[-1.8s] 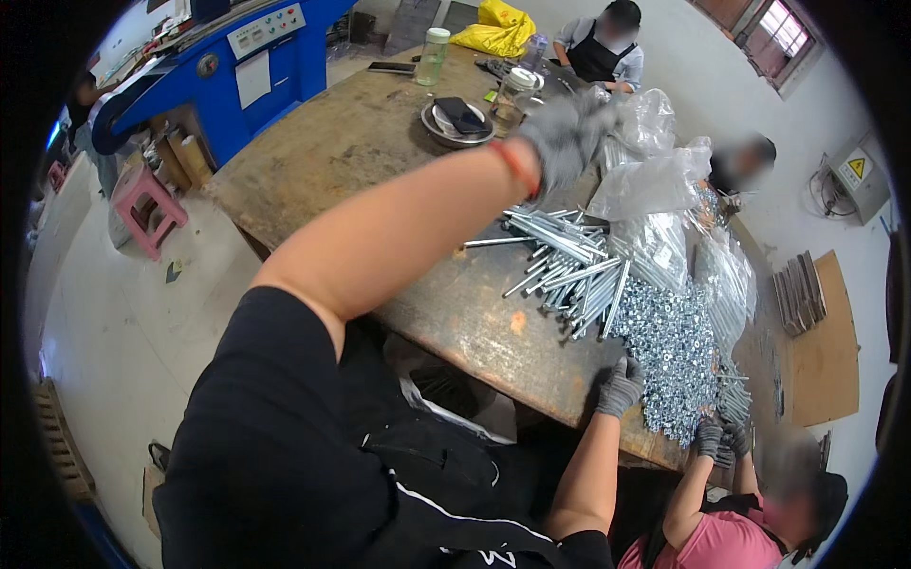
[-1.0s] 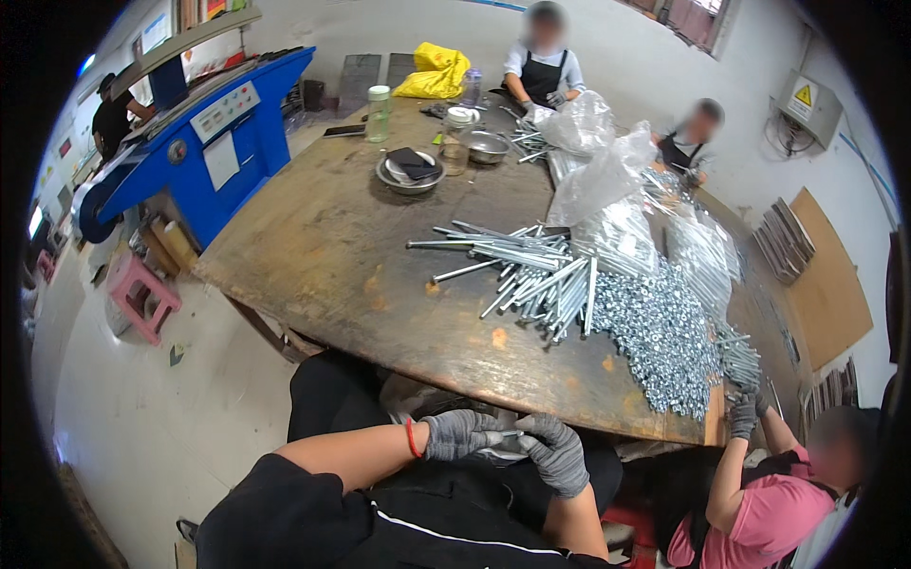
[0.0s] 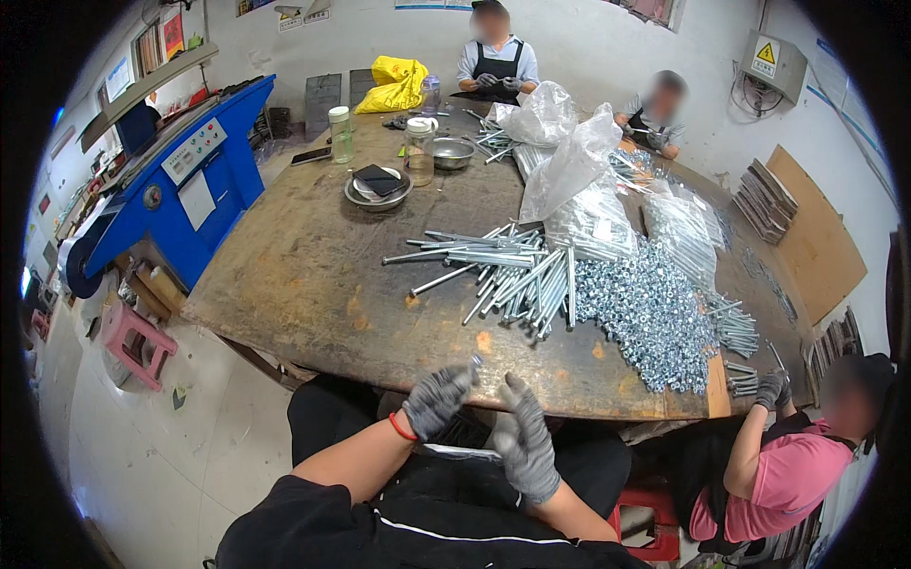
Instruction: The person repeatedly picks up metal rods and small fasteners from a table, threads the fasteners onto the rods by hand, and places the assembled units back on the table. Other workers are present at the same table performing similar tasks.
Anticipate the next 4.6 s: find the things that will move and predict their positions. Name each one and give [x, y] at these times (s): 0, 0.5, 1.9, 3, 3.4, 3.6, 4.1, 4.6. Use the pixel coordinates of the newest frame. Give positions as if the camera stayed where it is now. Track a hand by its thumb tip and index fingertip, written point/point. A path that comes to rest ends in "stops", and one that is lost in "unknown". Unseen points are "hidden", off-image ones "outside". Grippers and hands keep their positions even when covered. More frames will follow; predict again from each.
long silver bolt: [458, 381] [486, 429] hidden hidden hidden hidden hidden hidden
long silver bolt: hidden hidden [430, 314] [489, 443] [491, 446] [494, 444] [431, 494] hidden
small silver nut: [475, 360] [505, 427] hidden hidden hidden hidden hidden hidden
left hand: [470, 383]/[476, 379] [491, 436]/[492, 426] [413, 316]/[401, 317] [492, 453]/[502, 453] [500, 451]/[504, 446] [505, 452]/[514, 456] [462, 485]/[452, 502] [504, 441]/[517, 422]
right hand: [505, 428]/[500, 399] [515, 434]/[525, 422] [572, 330]/[579, 327] [512, 447]/[511, 434] [510, 433]/[521, 435] [514, 440]/[520, 435] [485, 506]/[472, 485] [522, 403]/[501, 382]

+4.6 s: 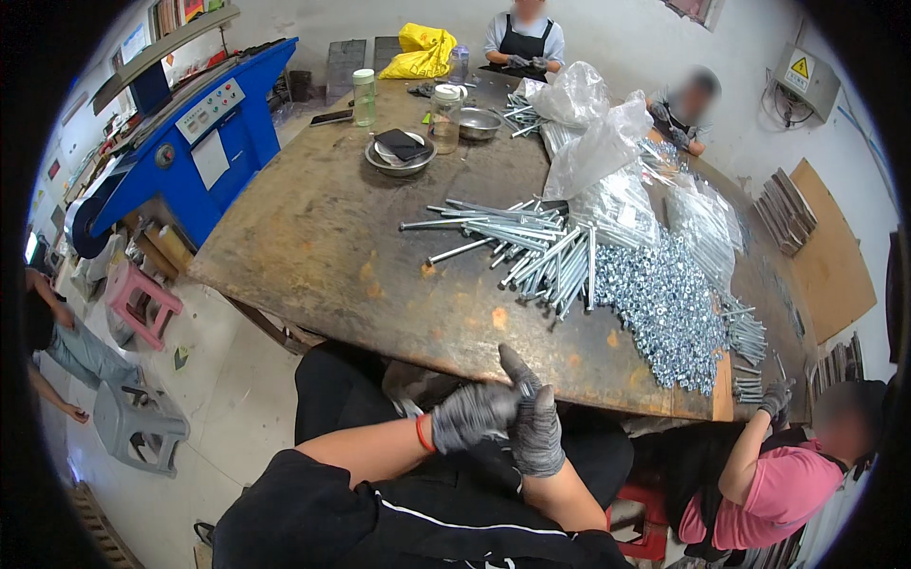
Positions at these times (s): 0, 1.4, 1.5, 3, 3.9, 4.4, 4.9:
long silver bolt: [460, 250] [461, 290] [449, 293] [510, 428] [508, 444] [493, 431] [482, 421]
small silver nut: hidden hidden hidden [540, 419] [532, 435] [546, 439] hidden
left hand: [510, 423]/[525, 405] [454, 293]/[451, 290] [451, 302]/[449, 298] [509, 437]/[513, 438] [506, 457]/[510, 452] [512, 438]/[521, 429] [481, 424]/[483, 423]
right hand: [535, 386]/[513, 362] [626, 333]/[633, 330] [624, 335]/[630, 330] [535, 433]/[539, 418] [530, 449]/[521, 428] [510, 424]/[523, 395] [510, 417]/[511, 410]

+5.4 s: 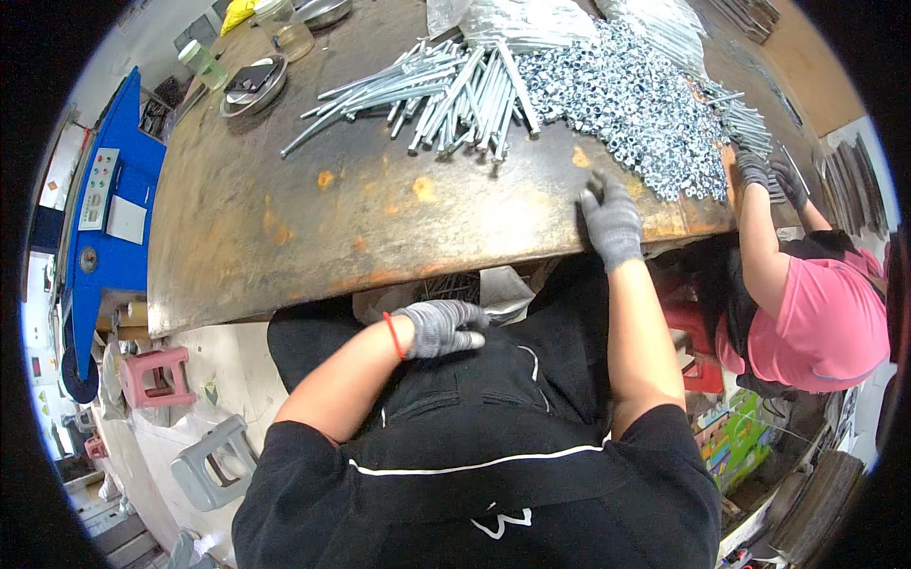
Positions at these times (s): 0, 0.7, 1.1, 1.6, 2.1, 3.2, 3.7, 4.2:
long silver bolt: hidden [411, 176] [392, 245] [477, 300] [473, 313] [462, 304] hidden hidden
small silver nut: hidden hidden hidden [515, 282] [513, 299] [489, 296] hidden hidden
left hand: [477, 334]/[477, 308] [404, 190]/[408, 200] [387, 268]/[410, 261] [460, 315]/[464, 299] [460, 327]/[467, 317] [453, 310]/[454, 302] [445, 166]/[437, 156] [415, 145]/[406, 149]
right hand: [581, 192]/[595, 170] [583, 127]/[590, 127] [568, 154]/[569, 148] [515, 294]/[509, 272] [509, 315]/[502, 291] [493, 298]/[495, 283] [622, 167]/[635, 165] [614, 165]/[625, 166]

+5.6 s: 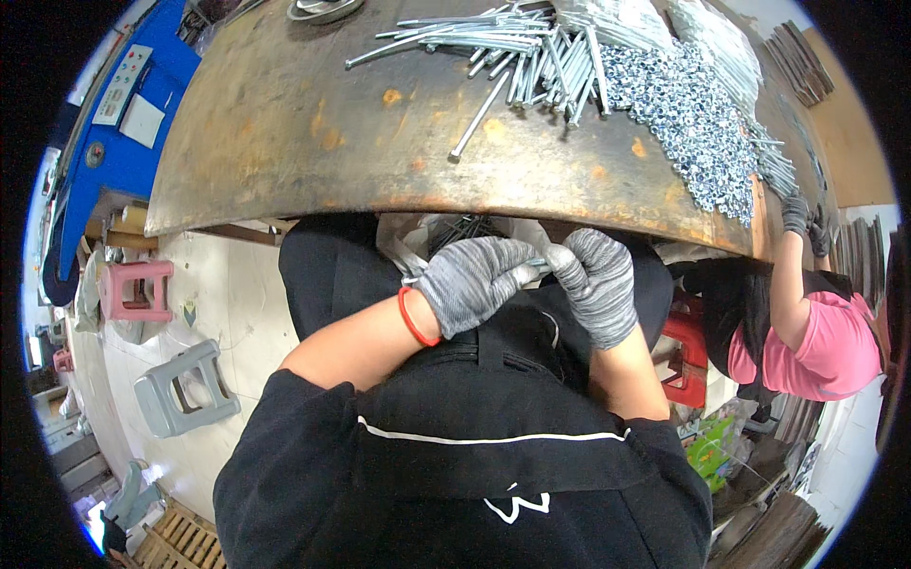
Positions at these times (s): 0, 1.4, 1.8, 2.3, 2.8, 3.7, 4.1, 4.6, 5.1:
long silver bolt: [480, 115] [477, 111] [525, 231] [528, 247] [474, 185] hidden hidden hidden hidden
long silver bolt: [380, 51] [380, 51] [380, 51] [380, 51] [380, 51] [380, 51] [395, 80] [417, 125] [513, 244]
small silver nut: hidden hidden [575, 217] [581, 239] [497, 150] hidden hidden hidden hidden
left hand: [533, 277]/[538, 260] [471, 125]/[462, 119] [511, 242]/[516, 231] [518, 261]/[523, 245] [480, 208]/[495, 207] [499, 215]/[504, 200] [408, 63]/[397, 49] [414, 141]/[412, 135] [502, 255]/[506, 238]
right hand: [543, 253]/[554, 257] [662, 167]/[666, 166] [576, 225]/[571, 210] [573, 245]/[575, 237] [560, 270]/[522, 220] [656, 172]/[668, 162] [660, 168]/[667, 158] [647, 171]/[649, 169] [561, 244]/[561, 225]

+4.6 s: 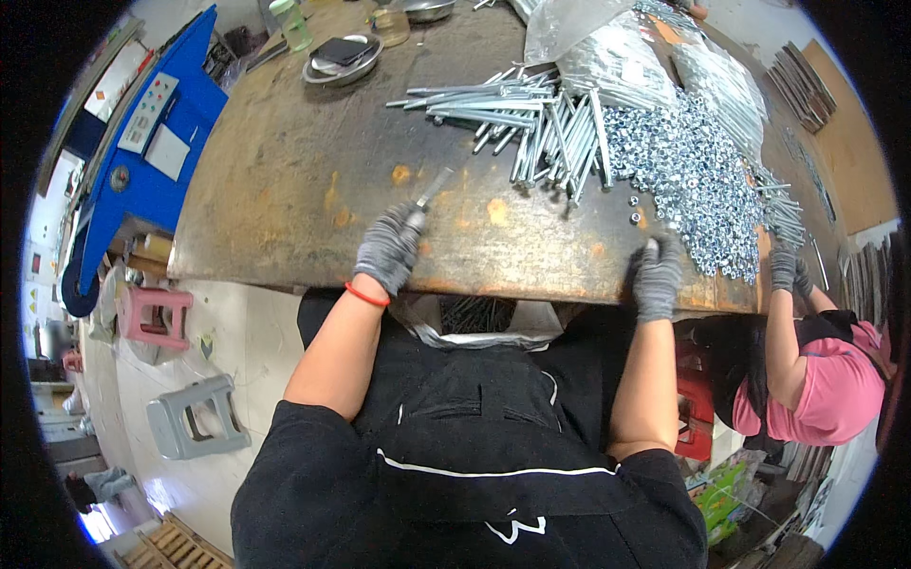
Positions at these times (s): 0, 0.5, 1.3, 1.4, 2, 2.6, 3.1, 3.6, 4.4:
long silver bolt: [423, 202] [506, 333] [460, 274] [470, 299] hidden hidden hidden hidden hidden
long silver bolt: hidden hidden hidden hidden hidden [441, 144] [505, 306] [514, 340] [497, 321]
small silver nut: hidden [557, 320] [476, 233] [498, 266] hidden hidden hidden hidden hidden
small silver nut: [633, 218] [633, 218] [633, 218] [633, 218] [633, 218] [591, 253] [543, 292] [552, 338] [526, 317]
left hand: [420, 219]/[419, 211] [498, 339]/[504, 321] [470, 297]/[482, 299] [472, 314]/[480, 311] [517, 299]/[522, 283] [450, 126]/[445, 122] [504, 315]/[511, 303] [513, 347]/[521, 332] [493, 327]/[488, 314]
right hand: [649, 240]/[651, 237] [553, 332]/[554, 314] [556, 368]/[519, 305] [530, 356]/[528, 311] [632, 246]/[653, 233] [615, 224]/[626, 221] [546, 297]/[543, 285] [547, 325]/[551, 321] [525, 327]/[530, 310]

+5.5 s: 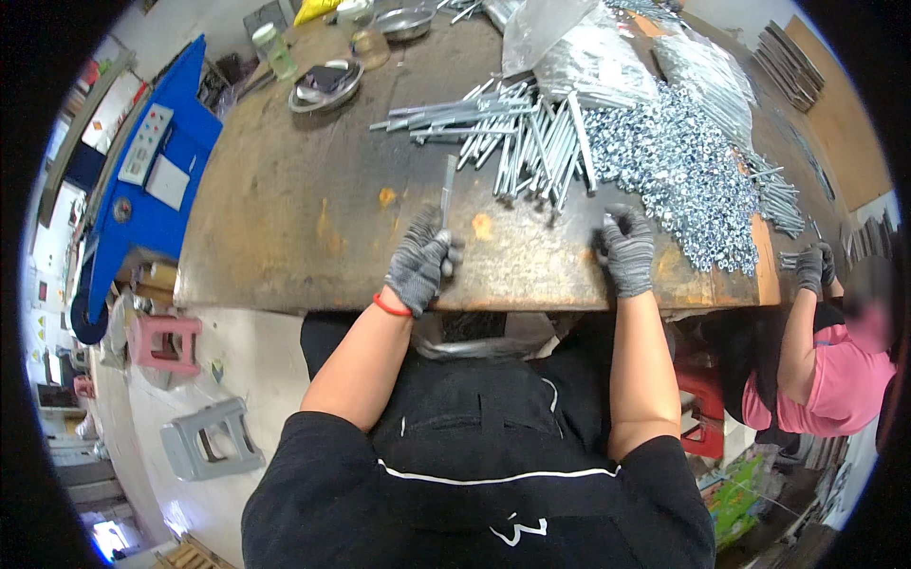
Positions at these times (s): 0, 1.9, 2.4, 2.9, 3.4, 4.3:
left hand: [448, 231]/[442, 205] [489, 377]/[485, 371] [527, 257]/[527, 258] [480, 283]/[500, 288] [330, 336]/[336, 339] [438, 181]/[436, 164]
right hand: [600, 224]/[602, 213] [637, 234]/[654, 220] [630, 218]/[637, 213] [493, 302]/[497, 280] [485, 313]/[487, 301] [642, 209]/[656, 203]

